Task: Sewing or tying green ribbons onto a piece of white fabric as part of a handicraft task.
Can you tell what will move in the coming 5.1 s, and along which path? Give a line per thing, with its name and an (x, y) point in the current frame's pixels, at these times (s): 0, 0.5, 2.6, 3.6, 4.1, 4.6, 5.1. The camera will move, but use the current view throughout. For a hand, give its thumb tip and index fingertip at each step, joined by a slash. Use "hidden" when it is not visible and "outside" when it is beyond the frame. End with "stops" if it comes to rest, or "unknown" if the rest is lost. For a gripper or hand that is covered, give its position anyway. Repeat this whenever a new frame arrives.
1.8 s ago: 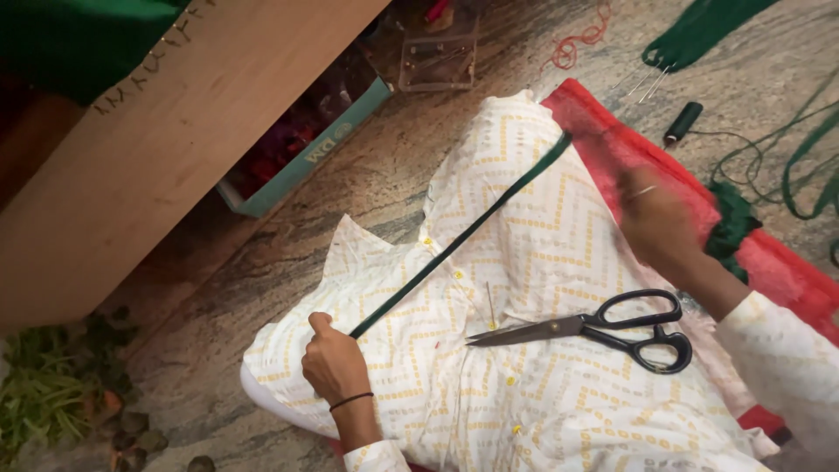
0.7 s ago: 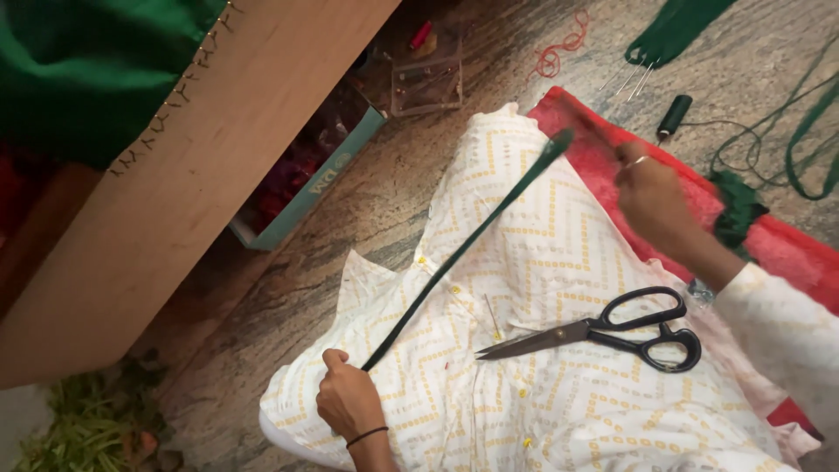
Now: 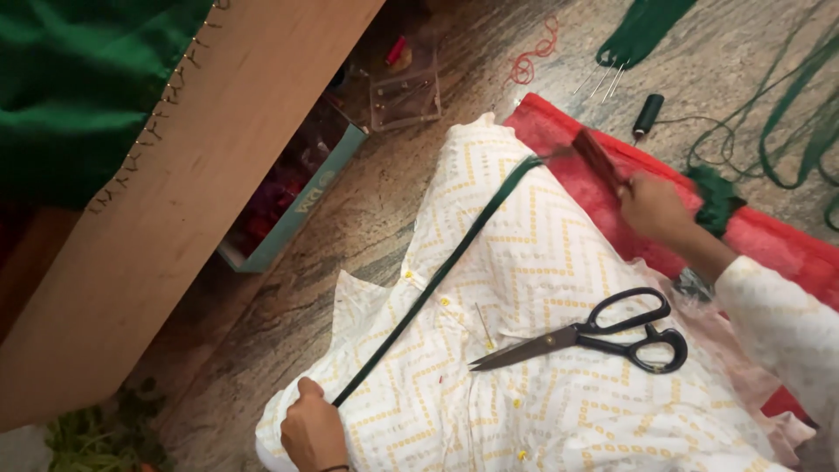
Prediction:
long bundle of green thread: (439, 277) (461, 272) (363, 387) (368, 413) (379, 393) (366, 399) (382, 383)
dark brown comb: (600, 163) (616, 184) stops
left hand: (313, 399)/(315, 395) (326, 359)/(327, 351) (261, 423)/(275, 429) outside outside (428, 302)/(424, 296) (455, 320)/(442, 322)
right hand: (621, 190)/(627, 189) (410, 381)/(381, 362) (575, 113)/(566, 106) (464, 305)/(463, 306) (455, 296)/(448, 292) (435, 310)/(438, 310) (461, 320)/(455, 320)

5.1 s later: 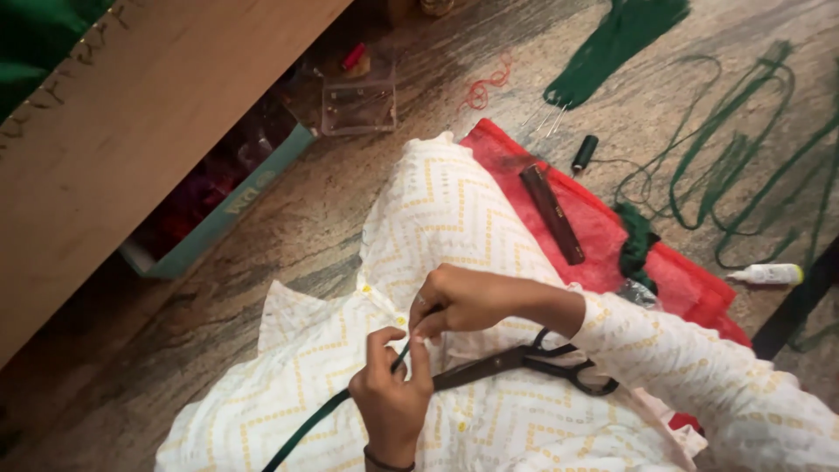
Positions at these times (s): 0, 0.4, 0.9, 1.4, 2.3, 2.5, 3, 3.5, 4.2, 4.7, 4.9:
long bundle of green thread: (334, 403) (330, 420) (325, 432) (292, 454) (290, 459) (289, 461) (286, 471) (310, 432) outside (273, 461) outside
black-handled scissors: (522, 355) (522, 355) (522, 355) (526, 352) (408, 362) (400, 368) (370, 355) (406, 310) (449, 281) stops
left hand: (416, 333)/(402, 335) (427, 346)/(419, 334) (394, 343)/(390, 331) (319, 336)/(323, 331) (277, 350)/(280, 346) (271, 360)/(274, 354) (265, 356)/(270, 354) (243, 339)/(212, 338) (305, 330)/(290, 287) (295, 334)/(308, 322) (277, 337)/(282, 323)
right hand: (423, 333)/(416, 333) (437, 332)/(430, 331) (422, 347)/(415, 346) (579, 355)/(558, 342) (438, 422)/(465, 384) (430, 426)/(461, 388) (401, 404)/(431, 369) (414, 323)/(446, 333) (361, 332)/(338, 303) (371, 339)/(365, 340) (385, 306)/(373, 295)

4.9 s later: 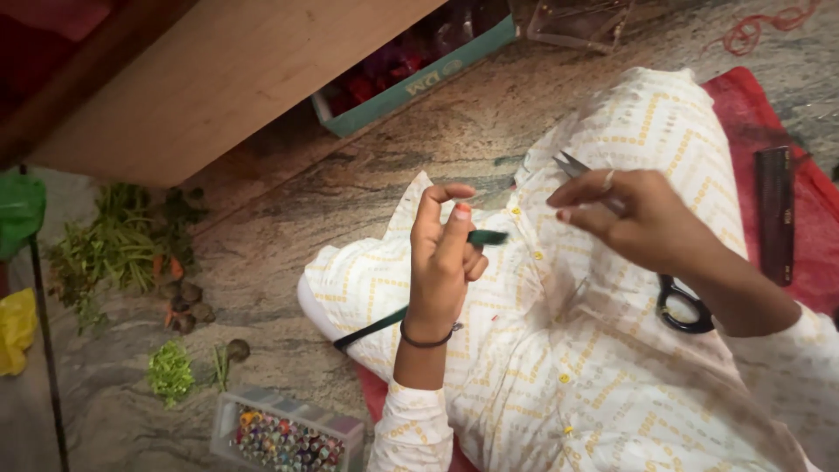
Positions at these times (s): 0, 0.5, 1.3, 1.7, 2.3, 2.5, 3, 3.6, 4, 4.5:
long bundle of green thread: (396, 317) (401, 319) (413, 315) (421, 311) (417, 315) (421, 314) (426, 312) (427, 316) (438, 310) (447, 308)
left hand: (463, 207)/(469, 196) (464, 197)/(479, 185) (491, 204)/(507, 193) (487, 204)/(500, 197) (478, 206)/(489, 194) (491, 209)/(502, 197) (504, 211)/(514, 200) (512, 218)/(519, 203) (550, 240)/(538, 223) (590, 280)/(592, 259)
right hand: (563, 226)/(551, 211) (529, 272)/(522, 255) (526, 235)/(522, 229) (530, 217)/(520, 218) (562, 216)/(551, 209) (538, 227)/(524, 221) (537, 223)/(530, 240) (550, 220)/(543, 217) (544, 252)/(537, 245) (600, 274)/(591, 272)

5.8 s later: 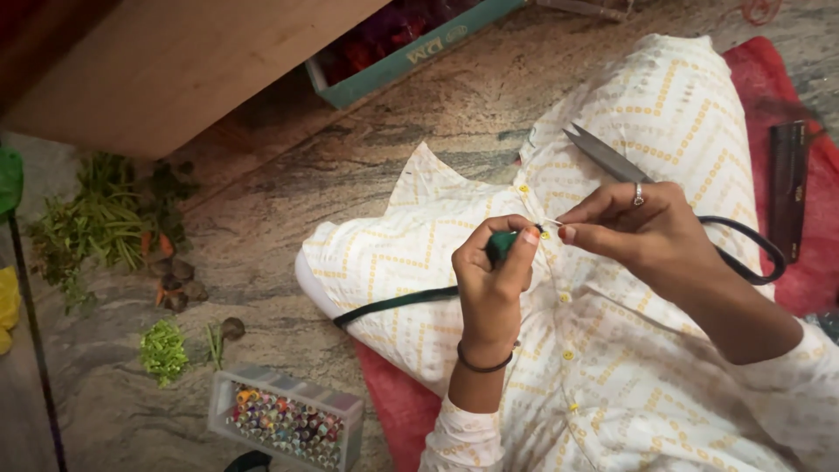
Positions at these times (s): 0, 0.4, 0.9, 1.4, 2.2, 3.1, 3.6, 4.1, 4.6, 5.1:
long bundle of green thread: (433, 295) (436, 291) (435, 292) (438, 306) (464, 295) (460, 304) (451, 307) (456, 302) (454, 295) (442, 307)
sewing needle: (556, 223) (544, 230) (570, 212) (584, 218) (564, 209) (546, 219) (556, 251) (564, 236) (568, 245) (535, 217)
left hand: (531, 233)/(534, 232) (530, 232)/(532, 233) (519, 225)/(521, 228) (534, 230)/(537, 230) (542, 212)/(544, 212) (517, 219)/(520, 218) (531, 219)/(536, 220) (509, 214)/(533, 193) (547, 214)/(542, 202) (518, 215)/(524, 218)
right hand: (571, 235)/(565, 228) (554, 240)/(553, 228) (585, 227)/(585, 214) (581, 218)/(582, 218) (589, 211)/(594, 217) (563, 224)/(568, 229) (552, 219)/(541, 196) (565, 196)/(556, 199) (570, 202)/(557, 200) (544, 215)/(534, 208)

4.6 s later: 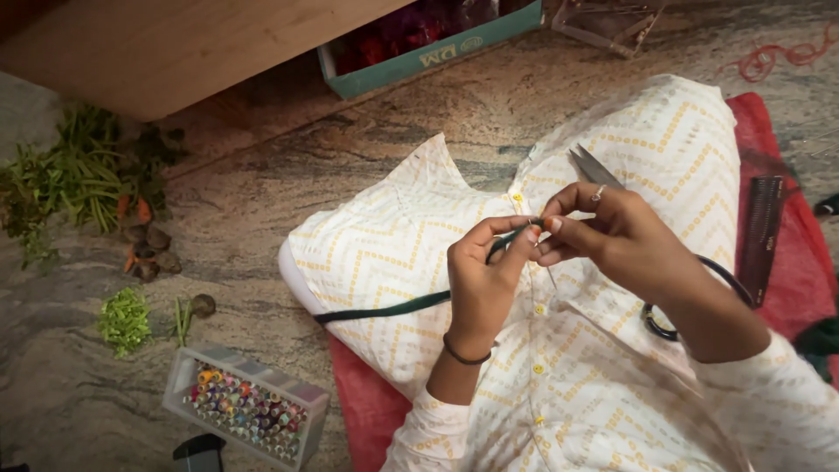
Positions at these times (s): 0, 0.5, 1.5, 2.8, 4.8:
long bundle of green thread: (430, 300) (402, 316) (392, 313) (402, 302) hidden
black-handled scissors: (649, 233) (649, 233) (649, 233) (649, 233) (627, 275)
sewing needle: (547, 265) (530, 229) (529, 226) (502, 226) outside
left hand: (531, 232)/(527, 220) (503, 230)/(508, 233) (499, 209)/(499, 217) (486, 220)/(483, 220) (609, 272)/(631, 255)
right hand: (554, 224)/(542, 220) (528, 233)/(519, 225) (528, 227)/(516, 227) (515, 237)/(516, 229) unknown

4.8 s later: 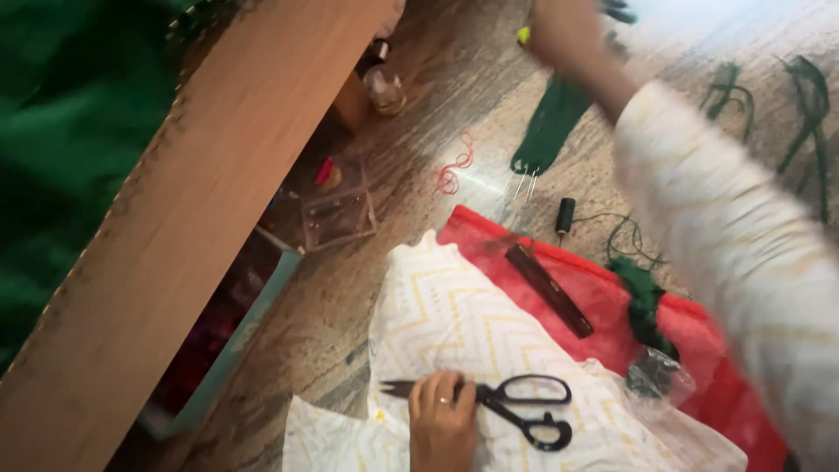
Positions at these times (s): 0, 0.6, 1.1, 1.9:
black-handled scissors: (482, 393) (505, 436) (523, 415) (528, 399)
crumpled green fabric scrap: (642, 302) (647, 289) (651, 279) (725, 360)
left hand: (471, 402)/(468, 380) (506, 442)/(491, 432) (525, 408)/(515, 399) (527, 381)/(517, 384)

